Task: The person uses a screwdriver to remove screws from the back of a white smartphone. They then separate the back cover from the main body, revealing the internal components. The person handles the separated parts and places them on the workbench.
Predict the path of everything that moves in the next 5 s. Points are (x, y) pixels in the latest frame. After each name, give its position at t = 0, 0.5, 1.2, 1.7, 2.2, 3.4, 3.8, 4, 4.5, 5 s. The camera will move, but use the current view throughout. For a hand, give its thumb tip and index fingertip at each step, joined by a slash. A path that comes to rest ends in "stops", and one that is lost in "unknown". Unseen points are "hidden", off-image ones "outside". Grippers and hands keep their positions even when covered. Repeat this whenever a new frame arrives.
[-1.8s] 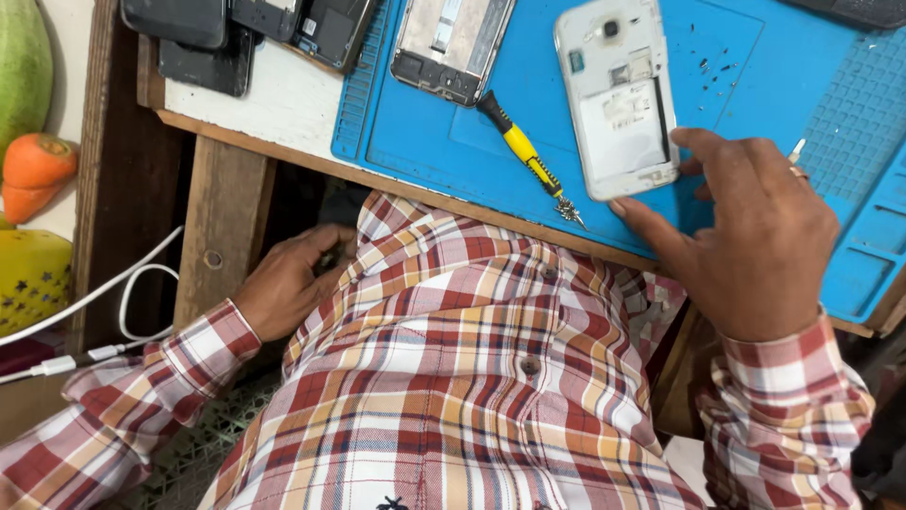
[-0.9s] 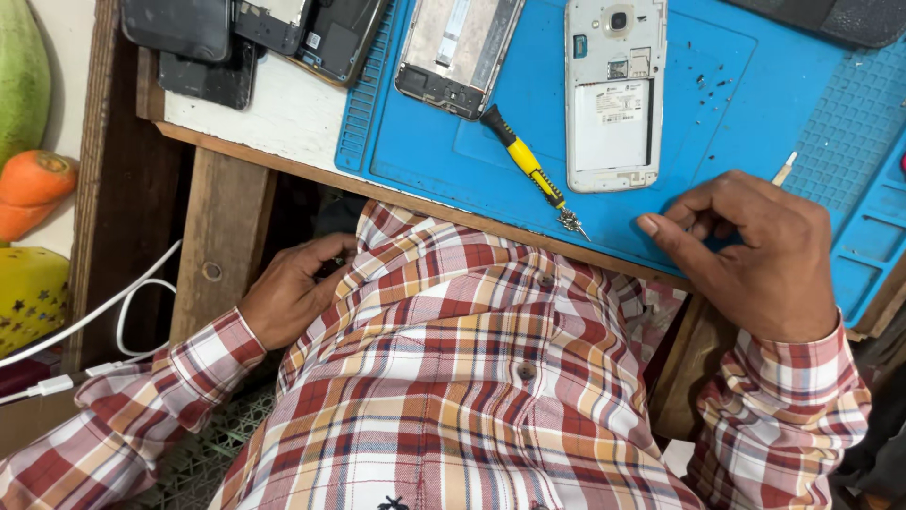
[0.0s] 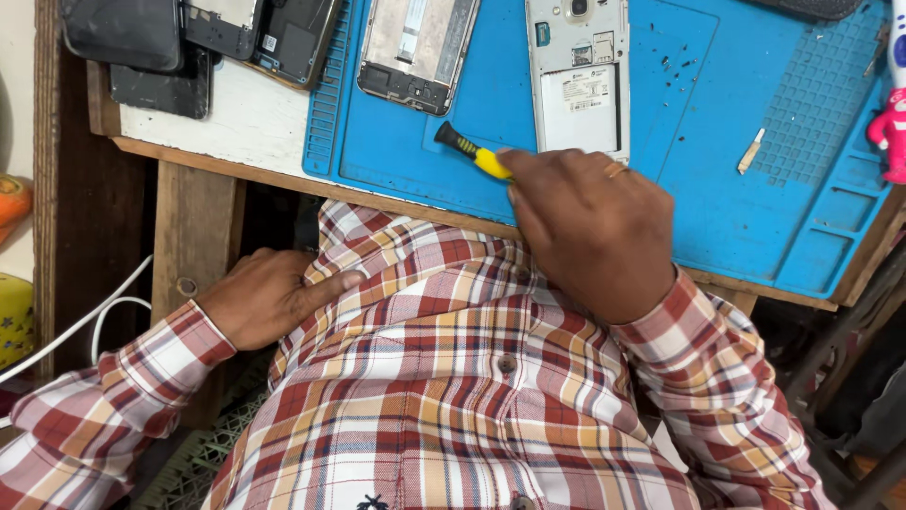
white smartphone with open back: (580, 74) (580, 74) (580, 74) (580, 74) (580, 74) (598, 77) stops
yellow and black screwdriver: (491, 163) (849, 95) (805, 68) (803, 70) (806, 81) (766, 96) (773, 101) (782, 105) (787, 134) (775, 137)
left hand: (349, 278)/(303, 306) (354, 282)/(300, 314) (327, 251)/(340, 279) (354, 273)/(344, 253) (591, 205)/(596, 151) (605, 189)/(593, 170) (600, 180)/(588, 169) stops
right hand: (518, 188)/(515, 155) (812, 97)/(827, 76) (770, 97)/(826, 55) (768, 95)/(820, 63) (779, 113)/(814, 78) (725, 136)/(801, 74) (735, 135)/(813, 75) (742, 141)/(825, 73) (749, 156)/(832, 97) (737, 160)/(825, 102)

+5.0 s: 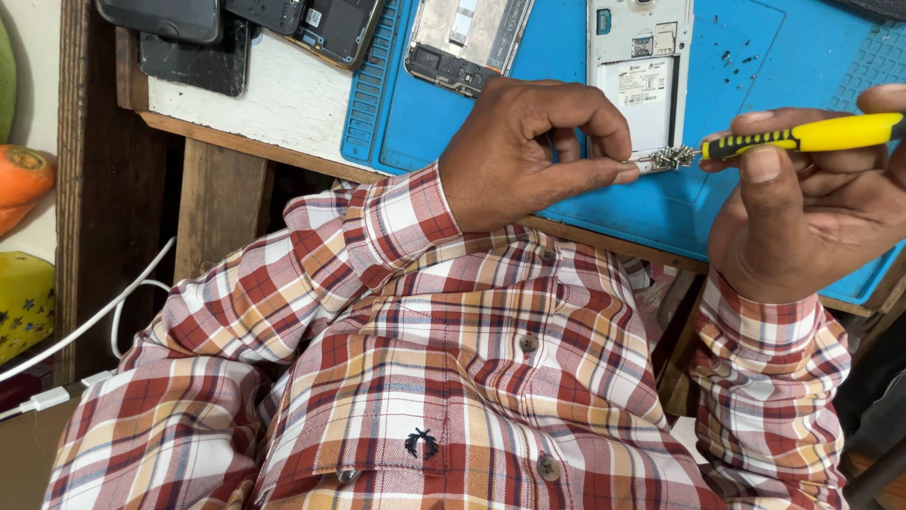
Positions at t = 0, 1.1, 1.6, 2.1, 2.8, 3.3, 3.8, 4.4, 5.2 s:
white smartphone with open back: (638, 67) (639, 64) (641, 63) (640, 67) (606, 100) (614, 98) (616, 99) (613, 97) (605, 89)
yellow and black screwdriver: (804, 139) (805, 161) (796, 158) (880, 29) (816, 18) (786, 6) (776, 9) (748, 6) outside
left hand: (631, 177)/(615, 163) (631, 171)/(616, 158) (630, 167)/(617, 151) (597, 182)/(605, 167) (568, 213)/(558, 174) (575, 213)/(569, 175) (575, 213)/(570, 176) (574, 211)/(569, 174) (567, 209)/(560, 170)
right hand: (761, 159)/(854, 106) (762, 172)/(861, 130) (759, 162)/(854, 127) (904, 79)/(880, 40) (770, 41)/(777, 22) (750, 31)/(764, 8) (736, 29)/(796, 8) (716, 40)/outside (697, 36)/outside

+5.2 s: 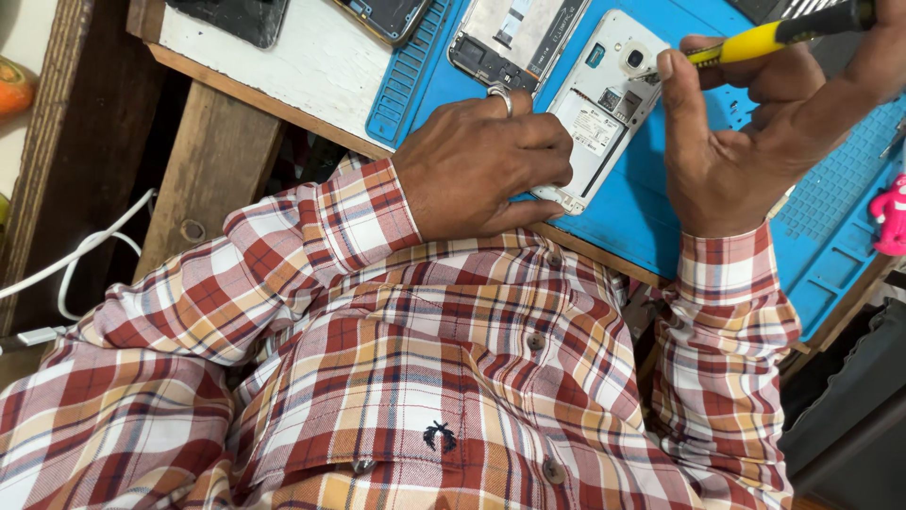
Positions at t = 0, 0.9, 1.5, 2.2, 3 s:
white smartphone with open back: (606, 111) (603, 113) (601, 111) (580, 106) (575, 104)
yellow and black screwdriver: (747, 45) (735, 38) (724, 38) (696, 36) (704, 30)
left hand: (555, 219)/(552, 181) (553, 220)/(550, 184) (556, 214)/(554, 179) (545, 202)/(542, 169) (543, 195)/(542, 163)
right hand: (694, 76)/(865, 37) (669, 67)/(857, 12) (657, 64)/(818, 4) (640, 61)/outside (646, 61)/outside

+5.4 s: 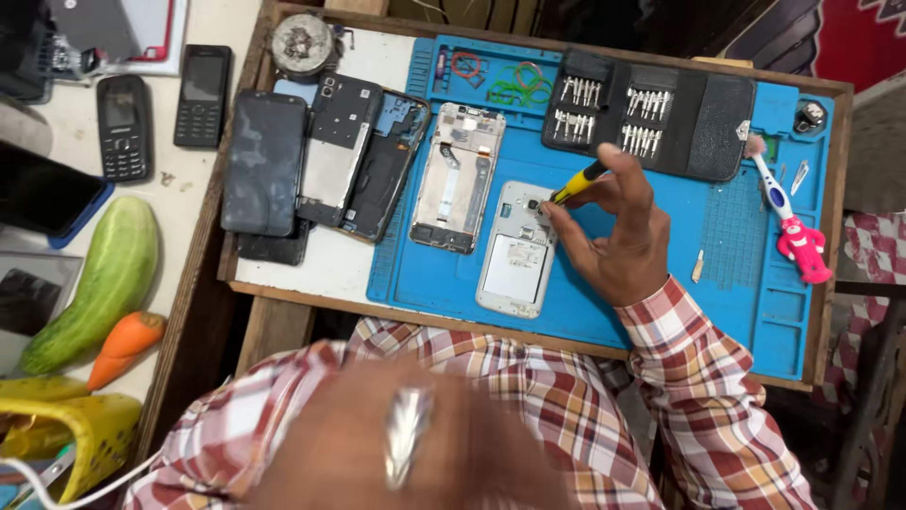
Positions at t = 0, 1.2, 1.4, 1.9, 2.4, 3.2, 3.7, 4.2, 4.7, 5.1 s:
white smartphone with open back: (518, 249) (536, 247) (534, 247) (539, 252) (558, 216) (544, 233) (549, 211) (548, 217) (546, 214) (534, 199)
yellow and black screwdriver: (578, 183) (584, 187) (572, 193) (644, 179) (578, 315) (548, 320) stops
left hand: (582, 483)/(588, 429) (520, 325)/(508, 299) (519, 326)/(506, 298) (532, 335)/(514, 298) (549, 327)/(528, 286) (503, 272)/(508, 223) (491, 263)/(504, 255) (490, 269)/(503, 264) (490, 274)/(497, 270) (481, 257)/(493, 247)
right hand: (548, 207)/(607, 145) (571, 204)/(626, 153) (562, 204)/(610, 160) (633, 209)/(691, 135) (611, 251)/(602, 229) (557, 256)/(544, 232) (555, 272)/(541, 242) (554, 274)/(537, 246) (555, 270)/(537, 245) (544, 285)/(533, 244)

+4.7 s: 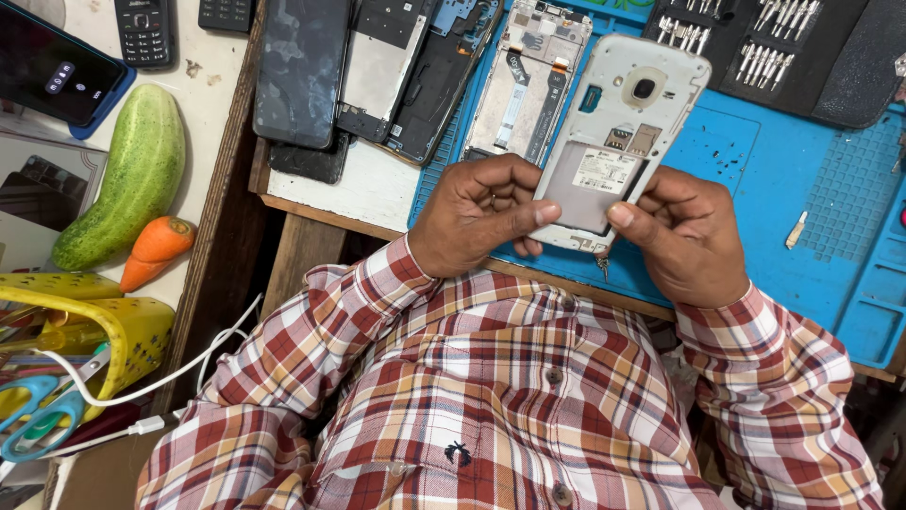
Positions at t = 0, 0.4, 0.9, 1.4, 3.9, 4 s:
white smartphone with open back: (620, 144) (608, 125) (678, 83) (794, 72) (724, 61) (723, 60)
left hand: (546, 209)/(552, 204) (538, 188)/(550, 178) (504, 160)/(519, 131) (485, 149)/(483, 125) unknown
right hand: (619, 211)/(601, 181) (603, 227)/(596, 179) (699, 171)/(708, 114) (790, 142)/(806, 98) (749, 167)/(732, 165) (746, 166)/(729, 161)

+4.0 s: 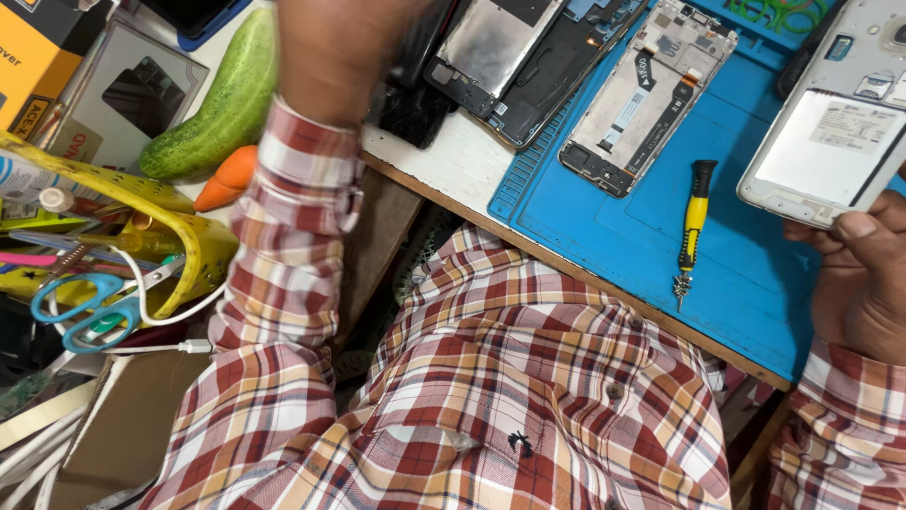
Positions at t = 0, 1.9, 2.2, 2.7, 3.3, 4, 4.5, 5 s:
white smartphone with open back: (842, 106) (495, 22) (469, 26) stops
yellow and black screwdriver: (694, 224) (694, 224) (694, 224) (694, 224) (729, 222) (729, 235) stops
silver phone frame with flex cables: (648, 95) (648, 95) (648, 95) (648, 95) (648, 95) (688, 134) (687, 181) (669, 170)
black phone with red edge: (422, 40) hidden (501, 21) (448, 20) (408, 31) stops
right hand: (842, 221)/(823, 213) (516, 75)/(513, 14) (686, 68)/(687, 13) (638, 207)/(660, 160) (696, 208)/(731, 197) (699, 213)/(686, 186) (736, 196)/(720, 152) (769, 177)/(779, 145)

